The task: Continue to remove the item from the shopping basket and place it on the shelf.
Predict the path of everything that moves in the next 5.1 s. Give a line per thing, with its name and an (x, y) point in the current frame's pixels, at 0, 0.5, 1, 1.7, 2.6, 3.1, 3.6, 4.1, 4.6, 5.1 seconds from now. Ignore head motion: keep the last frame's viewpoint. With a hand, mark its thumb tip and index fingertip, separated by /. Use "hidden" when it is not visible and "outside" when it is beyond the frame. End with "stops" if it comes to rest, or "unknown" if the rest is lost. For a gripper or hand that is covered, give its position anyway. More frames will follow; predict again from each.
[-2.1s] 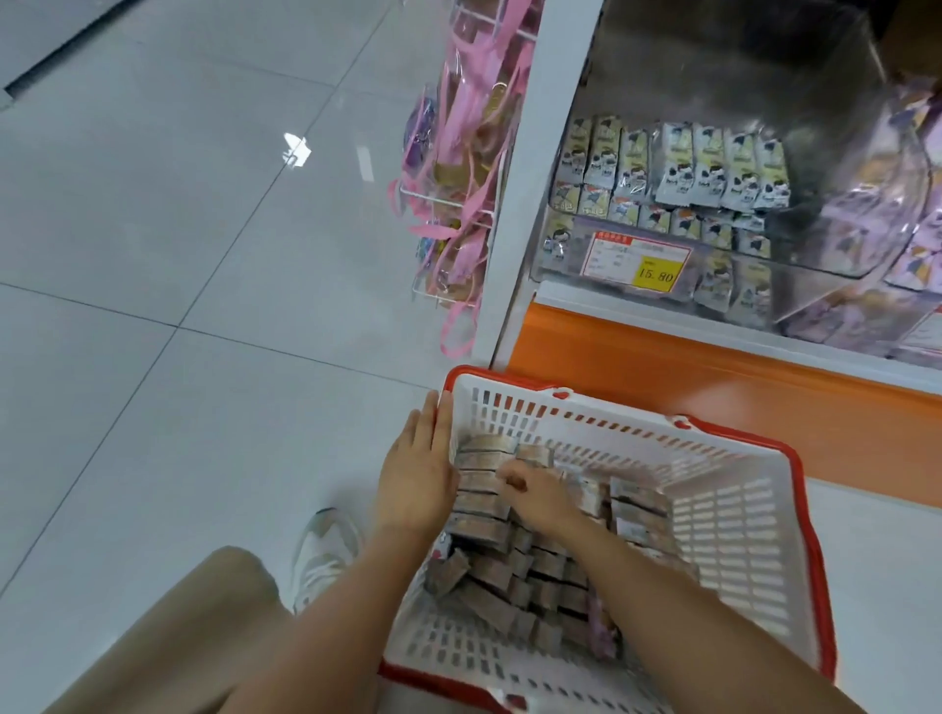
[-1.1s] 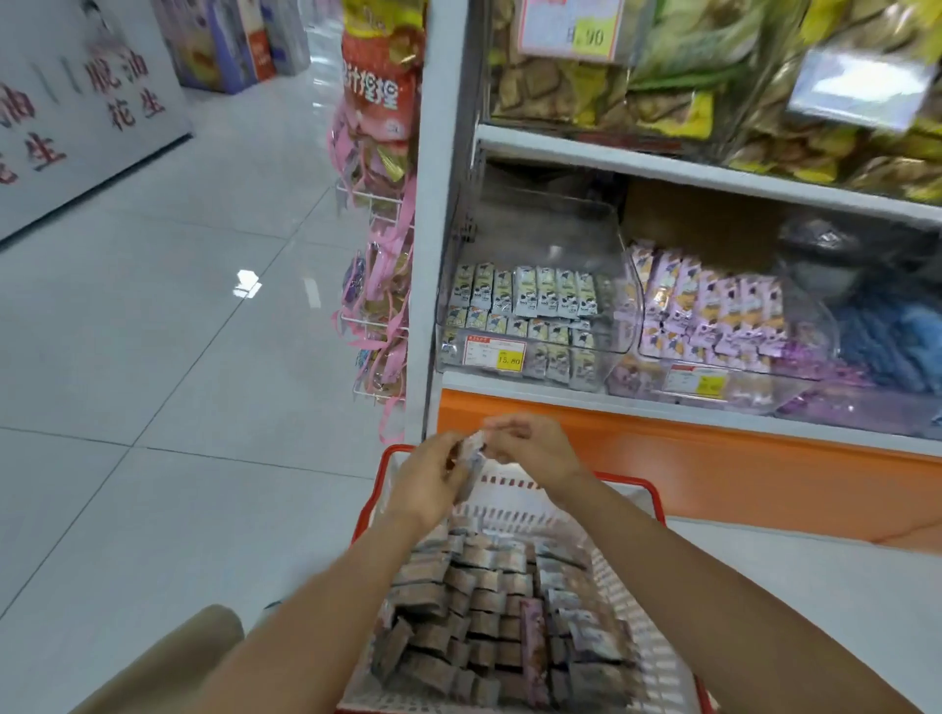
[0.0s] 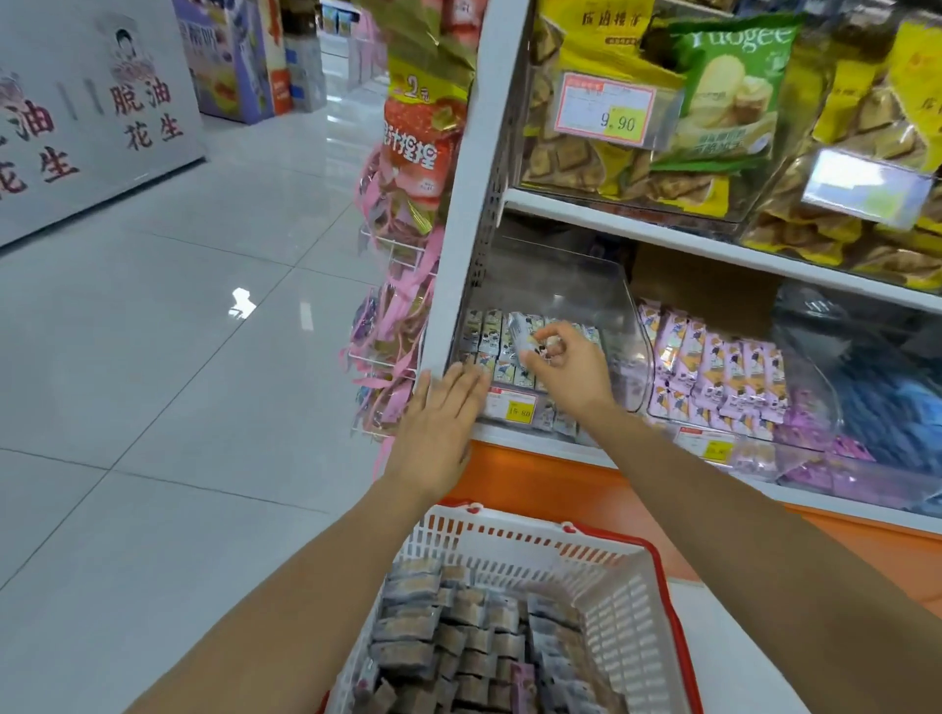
small white snack packet: (525, 342) (510, 328) stops
small white snack packet: hidden hidden hidden (411, 580) (436, 567) (470, 524) (497, 449) (514, 333) (491, 327) (493, 330)
left hand: (464, 423)/(485, 360) (451, 434)/(479, 375) (460, 438)/(483, 372) (370, 591)/(379, 520) (381, 572)/(381, 514) (458, 507)/(462, 487) (476, 430)/(479, 418) (462, 428)/(480, 361) (453, 437)/(475, 375) (455, 436)/(478, 368)
right hand: (526, 348)/(536, 334) (503, 337)/(515, 329) (521, 341)/(507, 332) (450, 569)/(447, 564) (458, 555)/(450, 546) (481, 501)/(486, 469) (516, 489)/(513, 457) (524, 349)/(525, 330) (494, 330)/(493, 335) (506, 332)/(491, 322)

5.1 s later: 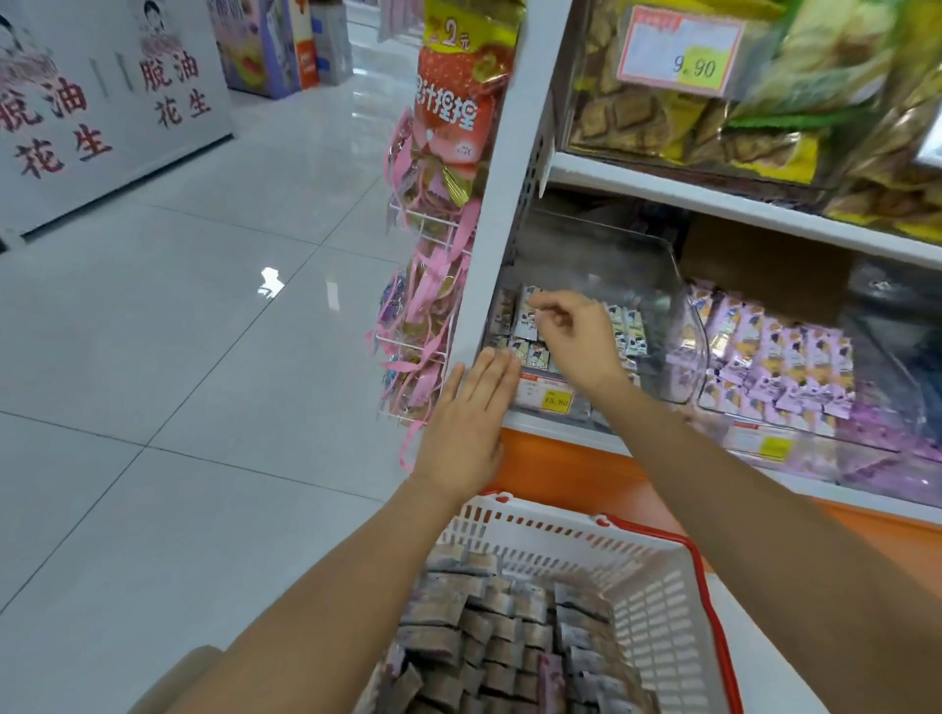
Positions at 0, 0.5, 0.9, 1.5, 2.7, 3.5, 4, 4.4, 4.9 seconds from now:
small white snack packet: hidden hidden (437, 609) (434, 617) (530, 476) (520, 294) (507, 303) stops
left hand: (488, 426)/(515, 354) (421, 541)/(426, 478) (402, 572)/(403, 509) (406, 570)/(403, 512) (504, 446)/(505, 444) (476, 424)/(506, 360) (481, 425)/(505, 362) (472, 449)/(488, 379) (402, 551)/(404, 490)
right hand: (546, 315)/(529, 304) (499, 504)/(483, 496) (470, 596)/(460, 584) (455, 615)/(452, 623) (545, 506)/(552, 485) (514, 301)/(524, 297) (514, 315)/(507, 303) (524, 348)/(507, 338) (472, 572)/(461, 566)

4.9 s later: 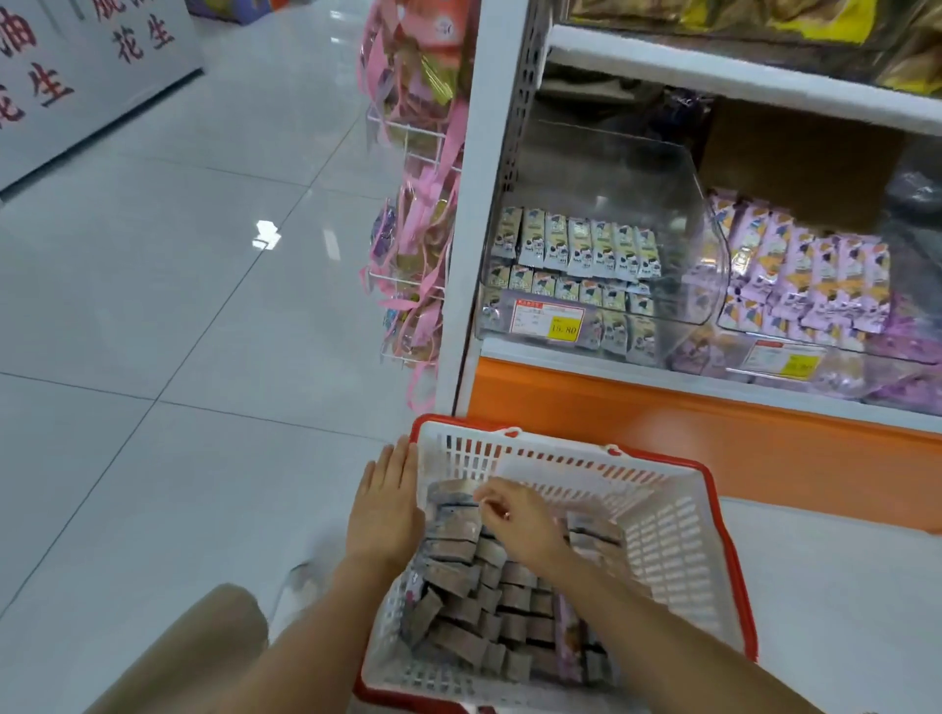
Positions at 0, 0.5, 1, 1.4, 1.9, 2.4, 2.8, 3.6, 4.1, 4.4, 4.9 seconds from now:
small white snack packet: (447, 577) (443, 575) (462, 526) (504, 484) (549, 415) (665, 271) (644, 292) (638, 315) (646, 310) stops
left hand: (412, 488)/(410, 430) (407, 529)/(403, 465) (426, 500)/(411, 443) (499, 462)/(505, 449) (522, 390)/(541, 397) (523, 351)/(553, 276) (507, 353)/(546, 279) (509, 356)/(547, 280) (518, 363)/(546, 285) (489, 415)/(498, 336) (431, 491)/(428, 433)
right hand: (483, 504)/(472, 500) (457, 578)/(463, 573) (486, 516)/(474, 511) (524, 435)/(521, 420) (560, 447)/(562, 421) (672, 282)/(683, 266) (649, 302)/(652, 308) (625, 287)/(639, 321) (628, 274)/(642, 313) (568, 313)/(556, 310) (495, 495)/(482, 488)

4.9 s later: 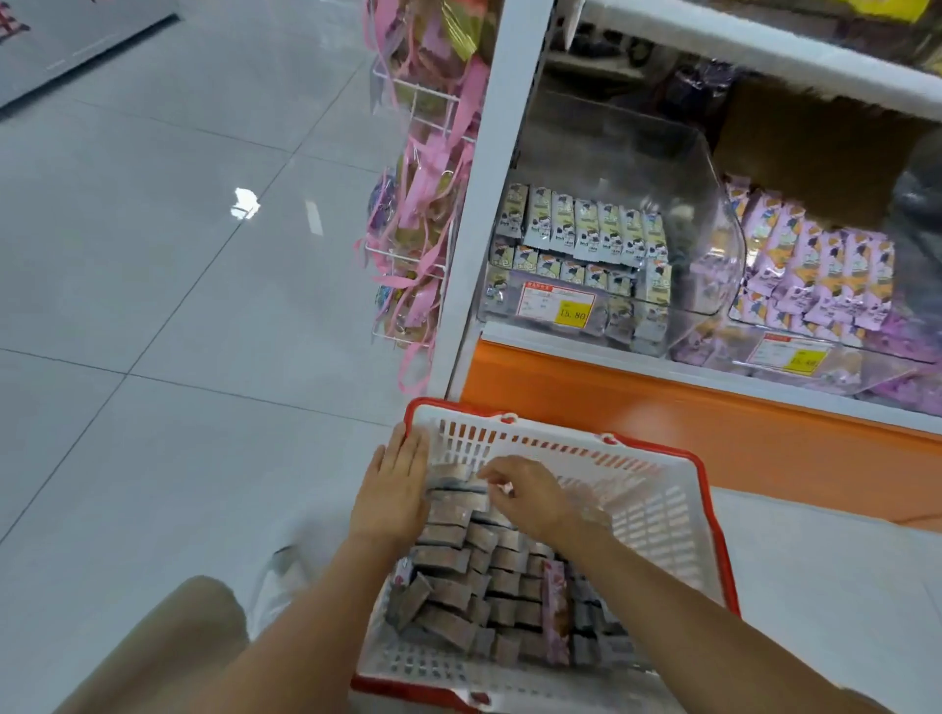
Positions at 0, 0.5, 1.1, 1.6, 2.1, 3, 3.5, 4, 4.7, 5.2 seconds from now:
small white snack packet: (443, 536) (440, 531) (465, 507) (512, 456) (571, 404) (627, 286) (633, 293) stops
small white snack packet: hidden hidden hidden hidden hidden hidden hidden (464, 509) (450, 502) (478, 488)
left hand: (425, 477)/(423, 417) (418, 479)/(401, 419) (414, 481)/(398, 417) (522, 463)/(519, 440) (544, 381)/(557, 379) (527, 341)/(567, 261) (535, 355)/(562, 270) (430, 461)/(424, 402) (410, 494)/(411, 431) (418, 485)/(410, 427)
right hand: (490, 482)/(477, 474) (452, 516)/(453, 504) (480, 501)/(476, 494) (529, 439)/(528, 435) (582, 438)/(590, 414) (629, 280)/(631, 283) (632, 270)/(613, 272) (508, 455)/(493, 447) (463, 532)/(464, 523) (502, 482)/(499, 479)

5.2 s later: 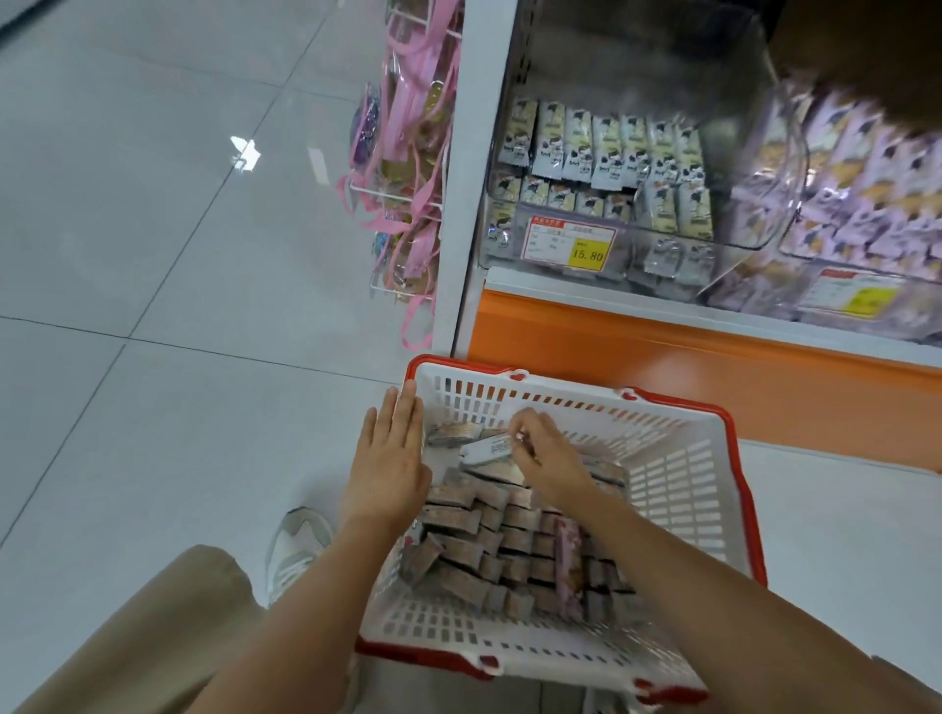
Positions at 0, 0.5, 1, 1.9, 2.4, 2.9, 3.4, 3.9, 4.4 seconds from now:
small white snack packet: (487, 449) (550, 386) (600, 319) (637, 212) stops
small white snack packet: hidden hidden hidden hidden hidden hidden (446, 496) (459, 471) (484, 398)
left hand: (423, 446)/(412, 386) (539, 383)/(549, 387) (590, 316)/(599, 326) (538, 282)/(588, 185) (482, 358)/(492, 279) (404, 449)/(399, 383) (412, 455)/(401, 391) (411, 450)/(397, 389) (481, 395)/(496, 399)
right hand: (513, 442)/(510, 438) (575, 365)/(591, 330) (611, 361)/(623, 325) (651, 206)/(646, 216) (587, 272)/(564, 255) (490, 466)/(476, 464) (465, 505)/(461, 481) (480, 458)/(474, 450) (498, 360)/(501, 357)

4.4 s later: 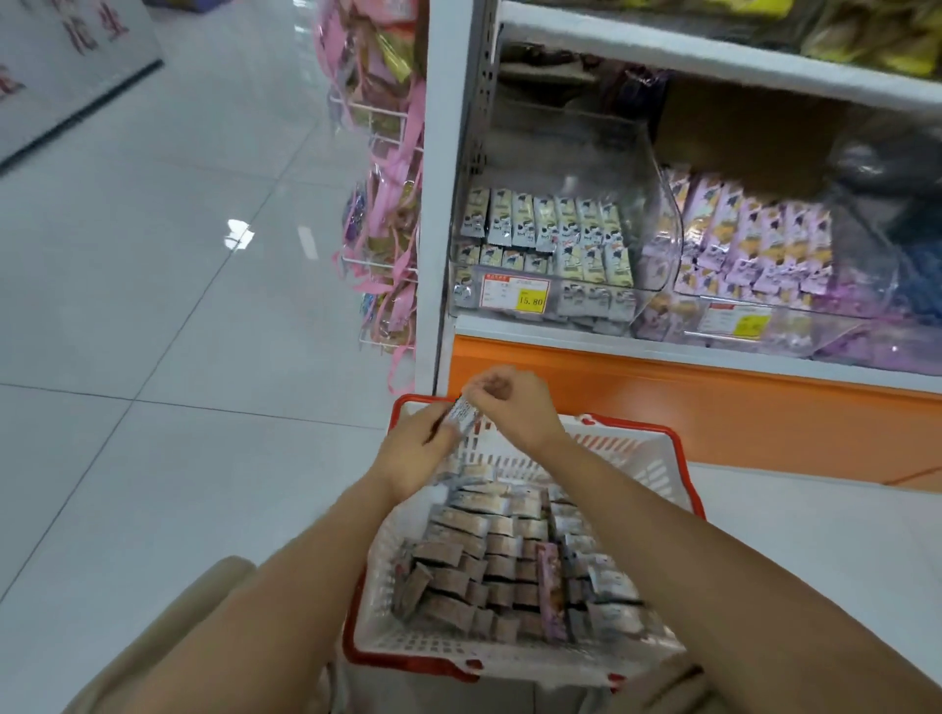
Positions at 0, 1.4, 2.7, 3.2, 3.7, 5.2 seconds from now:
small white snack packet: (458, 421) (545, 260) (544, 265) (544, 265) (544, 265) hidden
small white snack packet: hidden hidden (452, 513) (459, 508) (451, 444) (517, 256)
left hand: (454, 418)/(467, 422) (491, 317)/(512, 242) (398, 491)/(395, 431) (396, 484)/(392, 427) (440, 457)/(431, 419) (474, 329)/(498, 249)
right hand: (467, 388)/(469, 387) (546, 265)/(554, 275) (473, 519)/(469, 507) (465, 511)/(467, 497) (454, 424)/(465, 418) (521, 257)/(516, 268)

